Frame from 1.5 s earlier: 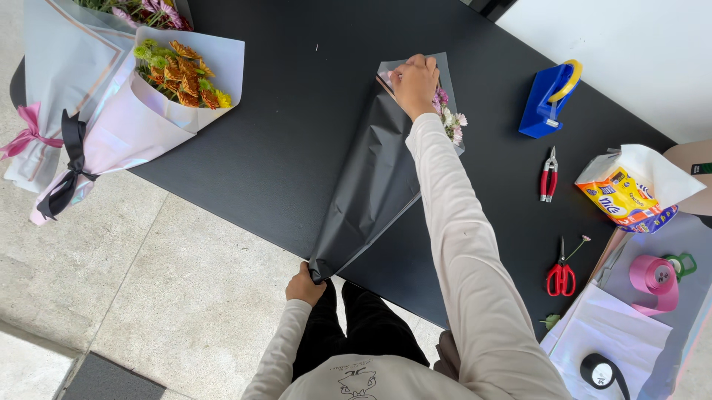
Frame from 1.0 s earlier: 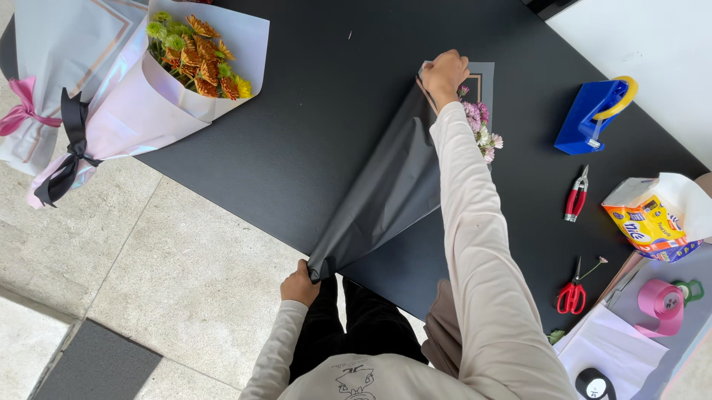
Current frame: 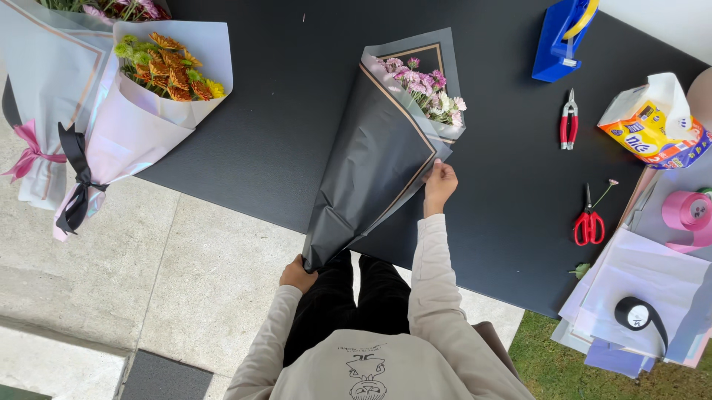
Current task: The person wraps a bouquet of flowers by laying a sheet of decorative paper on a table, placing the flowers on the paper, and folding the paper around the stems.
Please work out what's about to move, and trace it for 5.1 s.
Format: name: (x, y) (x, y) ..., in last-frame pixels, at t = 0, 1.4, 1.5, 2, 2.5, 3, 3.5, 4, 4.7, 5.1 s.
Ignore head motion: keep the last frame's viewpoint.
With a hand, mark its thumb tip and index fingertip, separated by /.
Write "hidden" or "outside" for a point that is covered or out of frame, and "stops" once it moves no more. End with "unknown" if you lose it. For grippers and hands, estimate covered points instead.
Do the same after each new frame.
pink and white flower bouquet in black wrapping paper: (380, 153) (413, 188) (418, 191) (428, 185) (414, 181) (415, 194) (407, 190) (425, 186) (417, 172) (412, 168)
left hand: (314, 273)/(306, 261) (391, 288)/(382, 288) (405, 263)/(394, 266) (436, 259)/(403, 247) (388, 261)/(408, 260) (417, 259)/(419, 254) (407, 276)/(406, 267) (464, 153)/(462, 150) (473, 119)/(462, 122) (453, 117)/(440, 117)
right hand: (439, 159)/(434, 165) (410, 293)/(412, 283) (412, 296)/(415, 290) (412, 321)/(419, 327) (404, 313)/(408, 320) (408, 327)/(414, 334) (414, 322)/(421, 301) (450, 310)/(455, 305) (454, 298)/(458, 288) (455, 295)/(464, 281)

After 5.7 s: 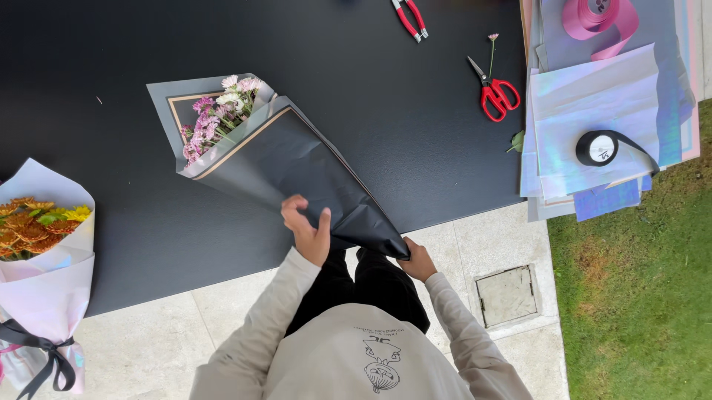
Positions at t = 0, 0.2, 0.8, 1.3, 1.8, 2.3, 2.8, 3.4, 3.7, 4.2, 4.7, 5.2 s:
pink and white flower bouquet in black wrapping paper: (285, 162) (273, 162) (265, 184) (277, 194) (276, 203) (278, 199) (274, 212) (282, 201) (298, 196) (307, 201) (309, 188) (303, 194)
left hand: (325, 209)/(305, 206) (361, 253)/(365, 251) (350, 264)/(342, 255) (338, 280)/(336, 267) (337, 292)/(336, 277) (324, 294)/(329, 278) (315, 293)/(336, 281) (346, 270)/(371, 260) (359, 254)/(378, 250) (320, 152)/(314, 155) (310, 129)/(309, 120) (302, 123)/(292, 132)
right hand: (397, 255)/(398, 249) (377, 264)/(381, 257) (350, 221)/(350, 218) (345, 203)/(344, 209) (323, 178)/(323, 188) (317, 170)/(312, 169) (307, 241)/(321, 215) (345, 312)/(356, 266) (384, 307)/(388, 267) (406, 275)/(407, 269) (410, 277)/(413, 270) (419, 277)/(413, 255)

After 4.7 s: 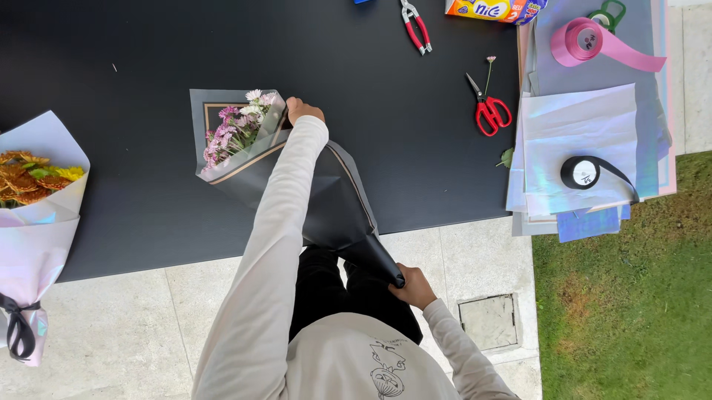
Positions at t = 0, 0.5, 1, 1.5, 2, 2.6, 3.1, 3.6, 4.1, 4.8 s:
pink and white flower bouquet in black wrapping paper: (300, 184) (294, 190) (285, 190) (274, 189) (285, 183) (263, 179) (269, 162) (247, 161) (271, 165) (273, 177)
left hand: (309, 129)/(309, 121) (302, 123)/(291, 131) (323, 149)/(313, 132) (286, 208)/(263, 216) (343, 274)/(287, 256) (293, 279)/(271, 266) (279, 273)/(263, 260) (272, 276)/(252, 264) (283, 290)/(266, 273) (293, 296)/(284, 283)
right hand: (390, 285)/(394, 278) (399, 286)/(395, 263) (384, 284)/(386, 273) (361, 286)/(360, 287) (316, 307)/(315, 300) (243, 138)/(235, 137) (205, 88)/(221, 76) (201, 56)/(200, 63) (304, 192)/(299, 188) (318, 200)/(318, 198)

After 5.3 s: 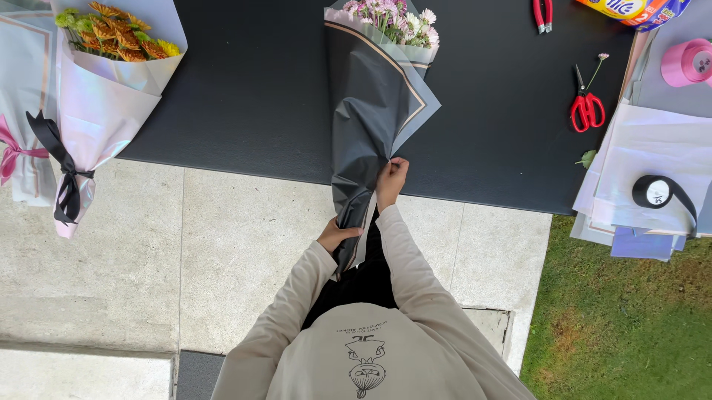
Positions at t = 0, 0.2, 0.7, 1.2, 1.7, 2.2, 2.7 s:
pink and white flower bouquet in black wrapping paper: (370, 113) (373, 116) (381, 119) (395, 117) (408, 111) (411, 103) (408, 85)
left hand: (366, 229)/(357, 218) (369, 230)/(356, 218) (399, 248)/(389, 220) (409, 169)/(428, 176) (433, 112)/(452, 104) (412, 75)/(427, 69) (399, 44)/(407, 43)
right hand: (392, 162)/(394, 161) (405, 168)/(402, 161) (360, 223)/(374, 206) (391, 228)/(395, 206) (421, 233)/(420, 211) (440, 229)/(434, 207) (450, 212)/(447, 192)

